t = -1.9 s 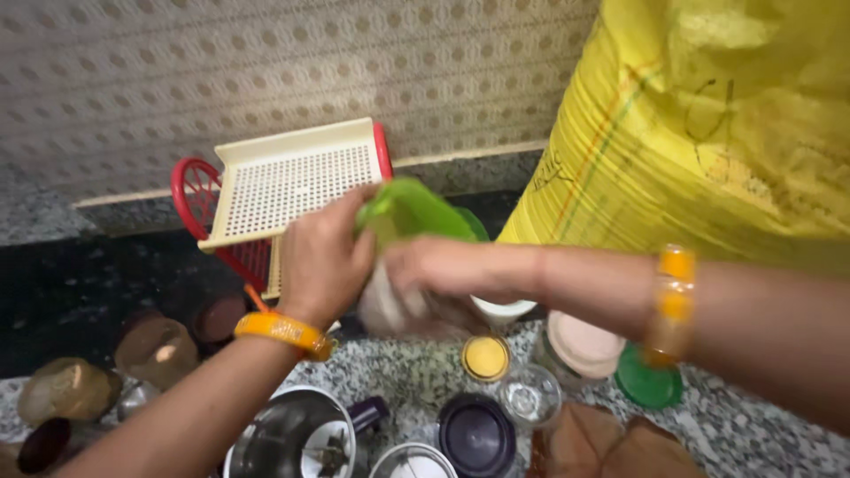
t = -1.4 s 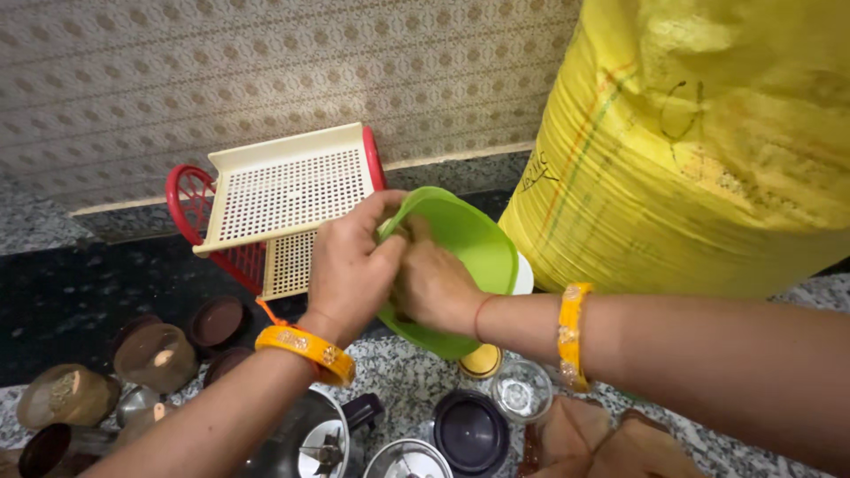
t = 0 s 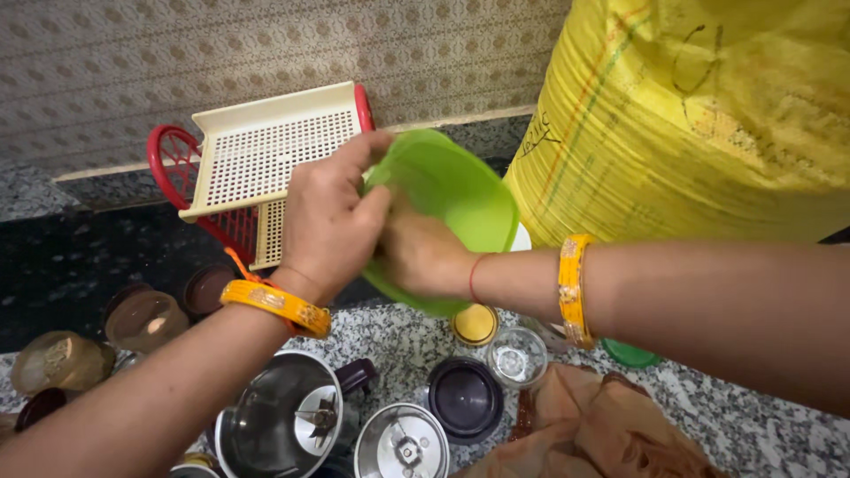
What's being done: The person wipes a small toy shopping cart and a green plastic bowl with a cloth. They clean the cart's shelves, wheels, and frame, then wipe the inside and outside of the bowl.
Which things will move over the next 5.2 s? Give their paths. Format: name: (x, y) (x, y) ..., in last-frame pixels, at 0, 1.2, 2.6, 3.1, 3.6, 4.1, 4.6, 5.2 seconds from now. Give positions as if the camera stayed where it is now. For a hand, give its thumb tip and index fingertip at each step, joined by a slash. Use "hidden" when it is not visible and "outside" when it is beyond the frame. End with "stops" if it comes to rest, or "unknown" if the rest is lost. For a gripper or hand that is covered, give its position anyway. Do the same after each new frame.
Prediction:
green plastic bowl: (441, 219) (415, 336) (392, 326) (494, 301) (476, 338) (516, 302) (572, 406) (448, 283)
brown and white wiping cloth: hidden (445, 264) (418, 279) (548, 232) (490, 286) (421, 270) (521, 252) (526, 249)
left hand: (382, 189)/(392, 148) (399, 188)/(407, 195) (346, 218)/(363, 246) (506, 291)/(491, 275) (482, 261)/(489, 294) (339, 229)/(429, 216) (525, 328)/(502, 341) (383, 219)/(405, 253)
right hand: (367, 254)/(368, 232) (426, 283)/(420, 255) (441, 325)/(425, 267) (572, 179)/(544, 203) (493, 225)/(474, 208) (418, 332)/(400, 283) (471, 214)/(436, 226) (561, 191)/(562, 164)

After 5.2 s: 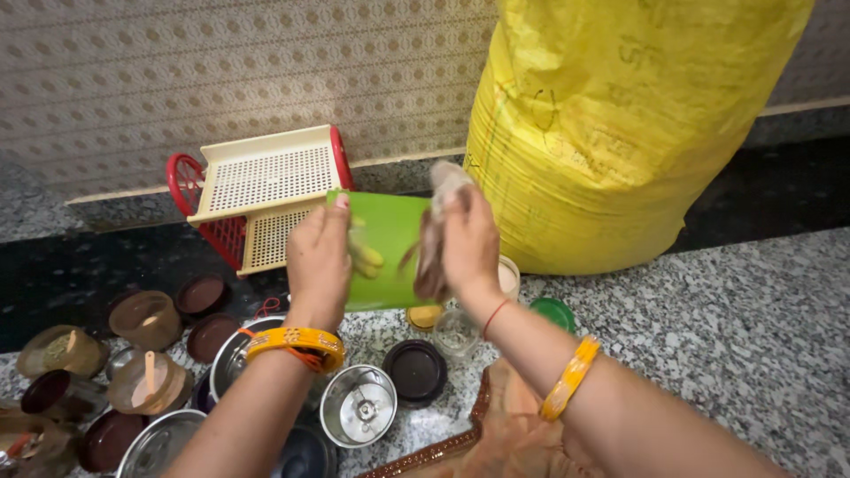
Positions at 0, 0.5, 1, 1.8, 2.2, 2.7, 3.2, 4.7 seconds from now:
green plastic bowl: (385, 250) (400, 237) (398, 261) (472, 244) (457, 322) (398, 248) (419, 246) (414, 240)
brown and white wiping cloth: (438, 228) (478, 267) (444, 214) (381, 183) (453, 252) (448, 227) (463, 306) (393, 319)
left hand: (341, 205)/(357, 231) (336, 198)/(353, 221) (384, 229)/(386, 224) (366, 187)/(388, 225) (439, 268)/(424, 282) (367, 192)/(364, 222) (392, 203)/(374, 211) (353, 231)/(394, 231)
right hand: (454, 187)/(459, 173) (454, 250)/(443, 257) (454, 194)/(458, 179) (387, 203)/(387, 173) (422, 221)/(409, 235) (455, 204)/(457, 189) (452, 283)/(446, 283) (388, 239)/(375, 237)

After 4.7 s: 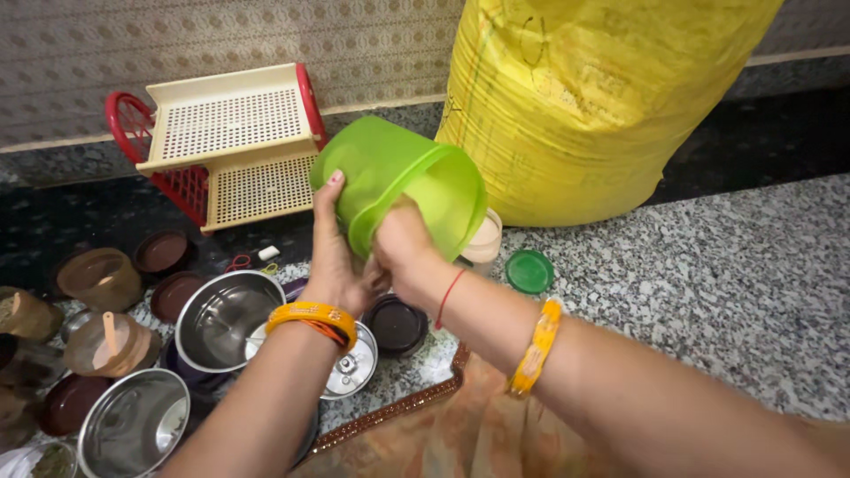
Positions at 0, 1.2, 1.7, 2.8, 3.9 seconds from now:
green plastic bowl: (398, 189) (397, 221) (397, 204) (377, 212) (342, 193)
brown and white wiping cloth: (376, 272) hidden hidden (409, 141) (429, 231)
left hand: (332, 175)/(376, 180) (317, 187)/(390, 193) (328, 177)/(383, 178) (327, 178)/(379, 186) (277, 167)/(339, 176)
right hand: (370, 187)/(356, 185) (372, 263)/(365, 251) (379, 228)/(376, 210) (423, 179)/(410, 128) (430, 258)/(428, 250)

